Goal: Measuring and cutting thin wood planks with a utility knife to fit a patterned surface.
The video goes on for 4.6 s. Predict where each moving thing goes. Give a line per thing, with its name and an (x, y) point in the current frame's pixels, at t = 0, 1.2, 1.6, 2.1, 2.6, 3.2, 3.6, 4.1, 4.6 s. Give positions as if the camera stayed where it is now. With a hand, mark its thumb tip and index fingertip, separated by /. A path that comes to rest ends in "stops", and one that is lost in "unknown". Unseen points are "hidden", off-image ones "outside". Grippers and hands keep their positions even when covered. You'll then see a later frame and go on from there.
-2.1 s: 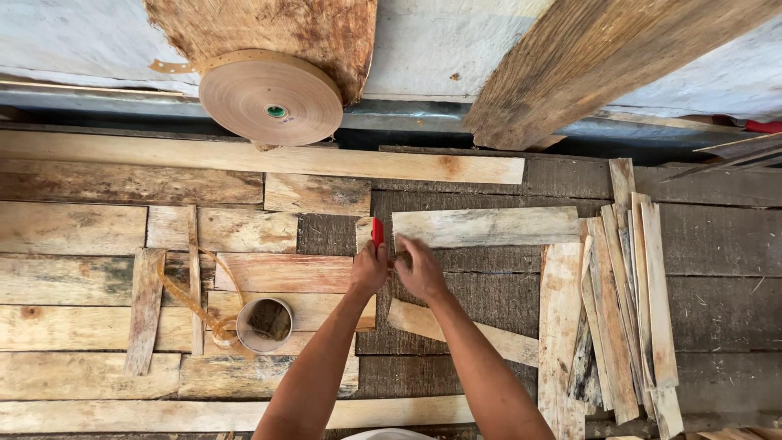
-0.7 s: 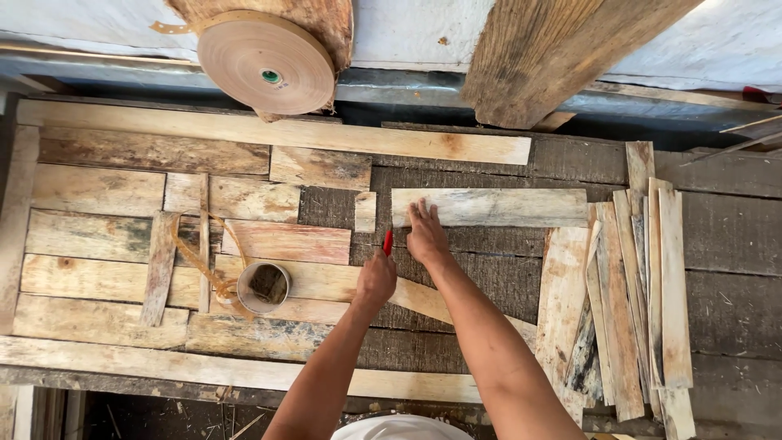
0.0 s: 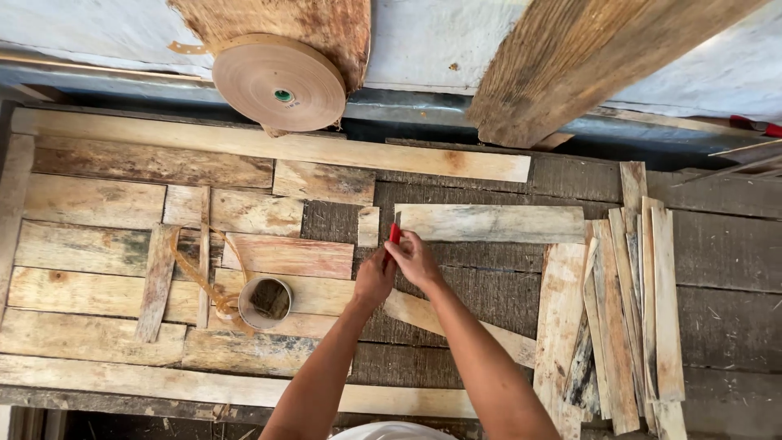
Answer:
red utility knife: (395, 233) (424, 223) (440, 178) (435, 209) (440, 215) (439, 213) (440, 213) (401, 219) (372, 227)
grey-streaked whitish plank: (489, 224) (489, 224) (489, 224) (484, 224) (483, 224) (484, 222) (484, 223) (430, 225) (404, 231)
small pale wood offcut: (368, 226) (403, 210) (422, 150) hidden hidden hidden hidden hidden hidden
left hand: (388, 257)/(388, 257) (399, 234)/(387, 209) (395, 231)/(381, 214) (404, 254)/(393, 221) (399, 243)/(385, 218) (392, 234)/(373, 210) (393, 229)/(390, 226) (326, 229)/(323, 220) (334, 260)/(320, 240)
right hand: (388, 245)/(394, 237) (408, 220)/(405, 223) (427, 163)/(425, 164) (418, 225)/(432, 196) (431, 249)/(441, 201) (430, 246)/(442, 201) (431, 245)/(443, 199) (403, 253)/(403, 203) (374, 255)/(373, 207)

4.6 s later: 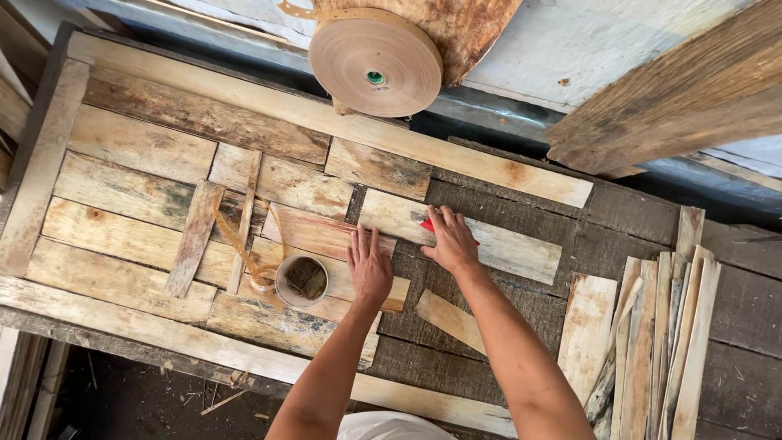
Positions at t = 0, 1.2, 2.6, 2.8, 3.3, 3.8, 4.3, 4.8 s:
red utility knife: (428, 225) (434, 227) (429, 227) (430, 227) (430, 228) (425, 216) (417, 212) (422, 223)
left hand: (384, 250)/(373, 227) (396, 256)/(378, 228) stops
right hand: (424, 253)/(433, 205) (429, 254)/(438, 211) (426, 247)/(436, 209) (425, 248)/(436, 210) (425, 248)/(437, 214) (431, 231)/(430, 202) (424, 226)/(423, 199) (430, 236)/(429, 210)

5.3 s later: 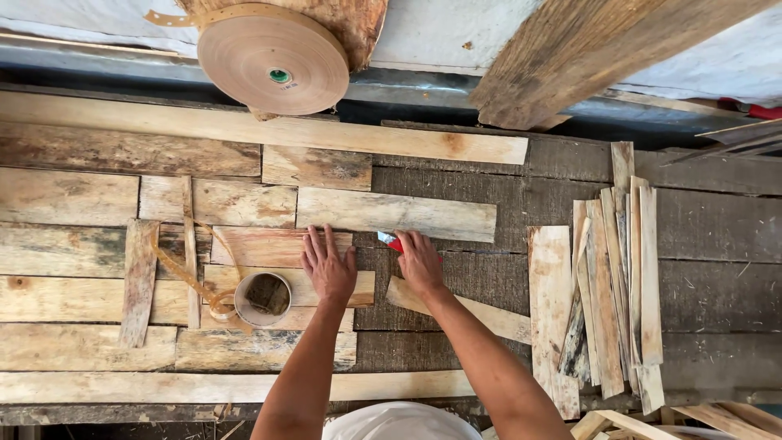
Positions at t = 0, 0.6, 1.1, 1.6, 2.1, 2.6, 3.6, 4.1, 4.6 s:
red utility knife: (393, 243) (394, 249) (436, 258) (452, 307) (463, 302) (552, 301) (645, 311) (551, 297) (508, 289)
narrow tan plank: (470, 313) (470, 313) (470, 313) (444, 317) (460, 321) (474, 324) (465, 321) stops
pale plank with a small knot: hidden hidden hidden hidden hidden hidden (612, 278) (491, 273) (452, 266)
left hand: (351, 246)/(325, 224) (353, 248)/(327, 225) (347, 257)/(336, 233) (389, 308)/(389, 285) (410, 316)/(400, 285) (504, 318)/(498, 296) (585, 288)/(569, 273) (482, 279)/(483, 284) (444, 274)/(445, 279)
right hand: (404, 254)/(399, 230) (404, 261)/(400, 234) (439, 267)/(439, 244) (461, 316)/(465, 291) (466, 312)/(473, 292) (551, 304)/(553, 297) (627, 326)/(658, 299) (538, 322)/(559, 280) (495, 316)/(515, 281)

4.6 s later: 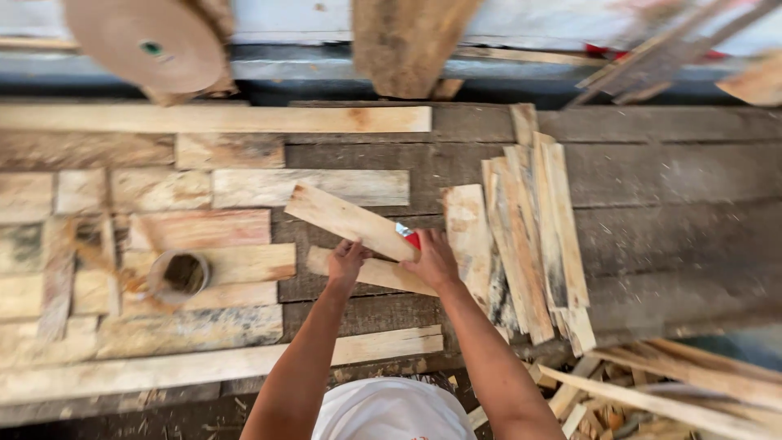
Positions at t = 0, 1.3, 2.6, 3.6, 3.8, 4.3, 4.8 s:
red utility knife: (411, 238) (571, 261) (537, 261) (414, 206) (409, 180) (405, 143) (399, 133)
pale plank with a small knot: (367, 229) (468, 242) stops
yellowish plank with a dark end: hidden hidden (493, 224) (376, 192) (370, 175) (372, 145) (368, 137)
cream straight-grained plank: hidden (548, 213) (513, 213) stops
left hand: (361, 238)/(365, 243) (505, 251)/(502, 252) (487, 242)/(483, 251) (377, 217)/(382, 219) (360, 206)/(358, 204) (351, 183)/(335, 161) (349, 181)/(333, 156)
right hand: (402, 265)/(416, 230) (566, 263)/(576, 262) (522, 261)/(524, 258) (408, 235)/(421, 190) (406, 211)/(413, 165) (409, 174)/(407, 127) (405, 163)/(398, 117)

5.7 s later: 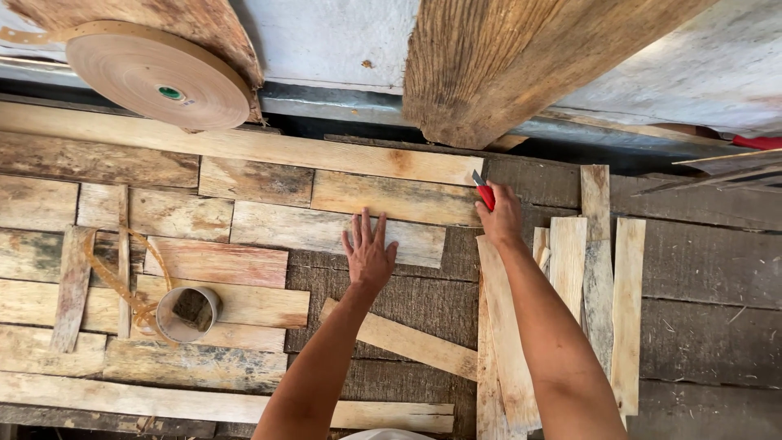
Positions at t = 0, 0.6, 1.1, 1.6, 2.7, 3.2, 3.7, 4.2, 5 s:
red utility knife: (484, 193) (479, 188) (486, 189) (471, 218) (466, 248) (461, 252) (458, 253) (459, 256) (436, 335)
left hand: (394, 241)/(381, 212) (402, 246)/(382, 212) (403, 246)/(382, 212) (407, 263)/(385, 217) (408, 263)/(388, 217) (404, 261)/(385, 216) (401, 262)/(385, 218) (399, 278)/(381, 242) (390, 351)/(399, 315)
right hand: (476, 203)/(489, 179) (474, 199)/(484, 173) (483, 201)/(491, 176) (463, 227)/(467, 216) (458, 256)/(466, 237) (455, 256)/(460, 240) (451, 257)/(456, 241) (456, 264)/(456, 244) (423, 355)/(438, 333)

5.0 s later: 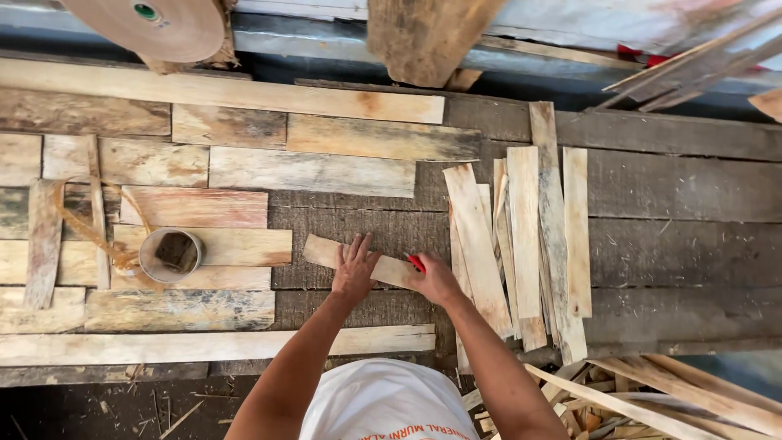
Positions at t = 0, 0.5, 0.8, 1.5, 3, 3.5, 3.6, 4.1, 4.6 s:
red utility knife: (415, 263) (420, 268) (420, 266) (435, 271) (454, 254) (456, 276) (457, 282) (496, 305) (539, 323)
narrow tan plank: (382, 268) (383, 264) (384, 261) (388, 261) (318, 229) (383, 234) (399, 235) (481, 264) (533, 282)
left hand: (374, 283)/(379, 250) (373, 280)/(379, 246) (373, 277)/(378, 245) (380, 278)/(378, 247) (320, 233)/(307, 231) (387, 248)/(395, 251) (405, 255)/(413, 259) (462, 284)/(462, 269) (503, 311)/(502, 294)
right hand: (405, 281)/(417, 261) (409, 289)/(420, 258) (412, 286)/(421, 257) (437, 293)/(444, 272) (456, 268)/(457, 261) (440, 306)/(454, 270) (442, 312)/(460, 271) (482, 316)/(507, 295) (523, 329)/(551, 316)

